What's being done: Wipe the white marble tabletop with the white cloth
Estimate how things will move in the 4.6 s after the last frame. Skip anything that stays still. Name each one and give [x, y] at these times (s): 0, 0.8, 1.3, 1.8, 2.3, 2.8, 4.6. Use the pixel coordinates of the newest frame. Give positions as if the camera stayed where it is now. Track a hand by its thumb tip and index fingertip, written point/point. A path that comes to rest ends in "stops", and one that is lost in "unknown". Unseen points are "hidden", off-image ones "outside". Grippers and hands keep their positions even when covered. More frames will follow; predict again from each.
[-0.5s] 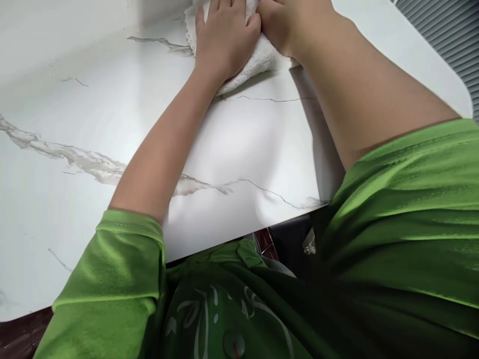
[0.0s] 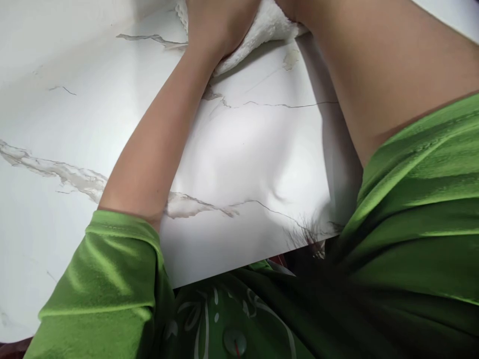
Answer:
white folded cloth: [239, 20] [229, 32] [254, 91] [312, 94] [316, 78] [324, 58] hidden

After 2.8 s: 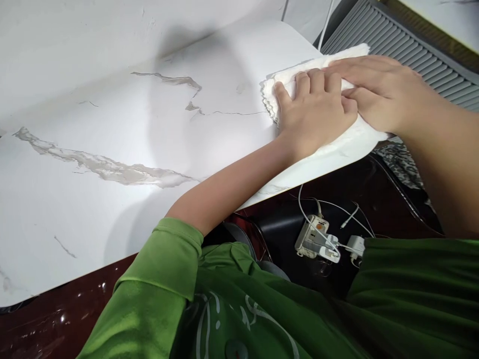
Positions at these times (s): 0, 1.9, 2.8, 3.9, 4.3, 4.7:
white folded cloth: [323, 100] hidden [285, 75] [249, 162] [212, 120] [206, 93]

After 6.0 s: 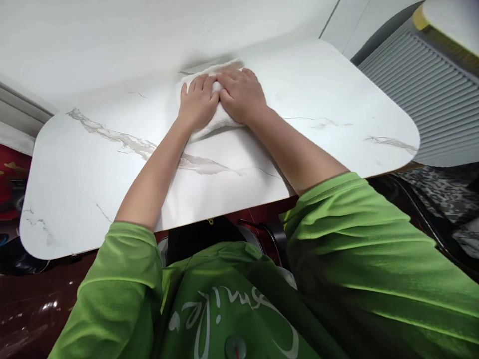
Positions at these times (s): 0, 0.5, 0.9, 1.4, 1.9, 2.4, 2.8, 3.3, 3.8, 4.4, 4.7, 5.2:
white folded cloth: [214, 100] [204, 162] [199, 184] [185, 147] [169, 110] [167, 101] [167, 99] [167, 98] [170, 134] [164, 200] [149, 190] [113, 137]
left hand: [213, 93]/[218, 79] [208, 152]/[211, 135] [202, 176]/[205, 157] [183, 139]/[187, 124] [167, 104]/[174, 93] [163, 95]/[169, 83] [161, 90]/[169, 83] [162, 90]/[166, 81] [165, 128]/[168, 114] [158, 195]/[163, 173] [140, 183]/[143, 164] [103, 127]/[108, 118]
right hand: [220, 91]/[209, 79] [207, 152]/[200, 132] [201, 178]/[190, 152] [183, 136]/[173, 123] [166, 100]/[162, 97] [164, 87]/[162, 88] [164, 84]/[161, 85] [166, 86]/[162, 83] [170, 125]/[165, 111] [162, 198]/[153, 173] [147, 183]/[141, 161] [110, 124]/[104, 119]

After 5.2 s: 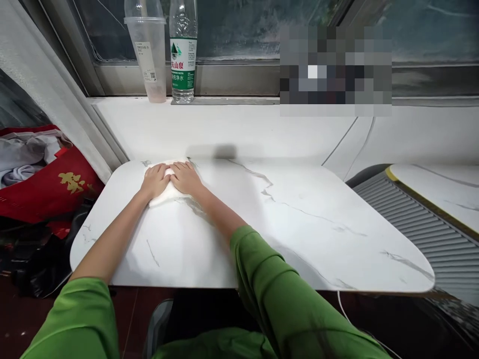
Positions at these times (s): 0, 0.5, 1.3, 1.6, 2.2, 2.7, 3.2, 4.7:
white folded cloth: [169, 182] [169, 172] [170, 185] [172, 209] [149, 255] [114, 244] [137, 185] [200, 216]
left hand: [167, 175]/[171, 169] [167, 164]/[171, 160] [168, 179]/[171, 172] [169, 202]/[173, 191] [148, 242]/[153, 224] [113, 230]/[119, 216] [136, 178]/[139, 171] [200, 208]/[198, 195]
right hand: [173, 174]/[168, 169] [172, 163]/[168, 159] [175, 179]/[170, 173] [175, 203]/[172, 190] [150, 247]/[152, 222] [114, 235]/[118, 214] [138, 178]/[138, 171] [206, 210]/[197, 197]

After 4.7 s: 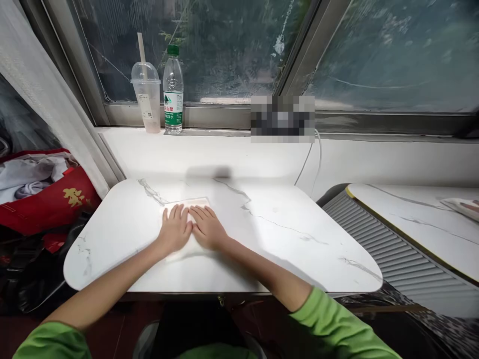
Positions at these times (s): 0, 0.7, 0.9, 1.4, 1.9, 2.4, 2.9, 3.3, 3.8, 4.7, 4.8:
white folded cloth: [189, 228] [221, 226] [223, 224] [224, 220] [282, 265] [301, 214] [294, 190] [288, 191] [262, 233] [233, 235] [231, 225]
left hand: [188, 221]/[187, 210] [218, 217]/[218, 208] [221, 215]/[221, 206] [224, 213]/[223, 203] [292, 263]/[282, 237] [305, 212]/[303, 199] [297, 184]/[294, 177] [290, 188]/[288, 179] [269, 232]/[271, 217] [234, 228]/[236, 213] [232, 218]/[234, 205]
right hand: [194, 223]/[187, 211] [260, 139]/[262, 127] [260, 141]/[261, 129] [229, 212]/[222, 201] [293, 255]/[281, 236] [309, 210]/[298, 198] [304, 184]/[297, 182] [296, 188]/[291, 183] [268, 229]/[261, 211] [235, 226]/[229, 211] [232, 217]/[226, 205]

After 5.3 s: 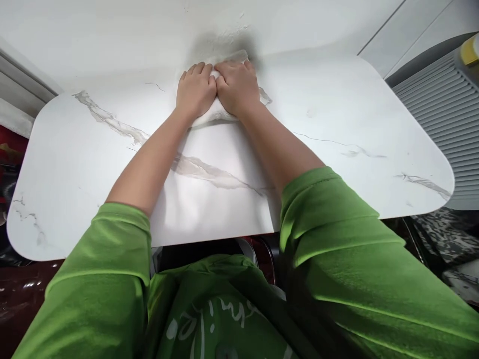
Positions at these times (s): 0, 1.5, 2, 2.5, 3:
white folded cloth: [217, 92] [220, 89] [218, 89] [218, 95] [215, 136]
left hand: [213, 77]/[222, 72] [205, 76]/[211, 68] [203, 78]/[208, 70] [206, 85]/[208, 70] [210, 130]/[211, 112]

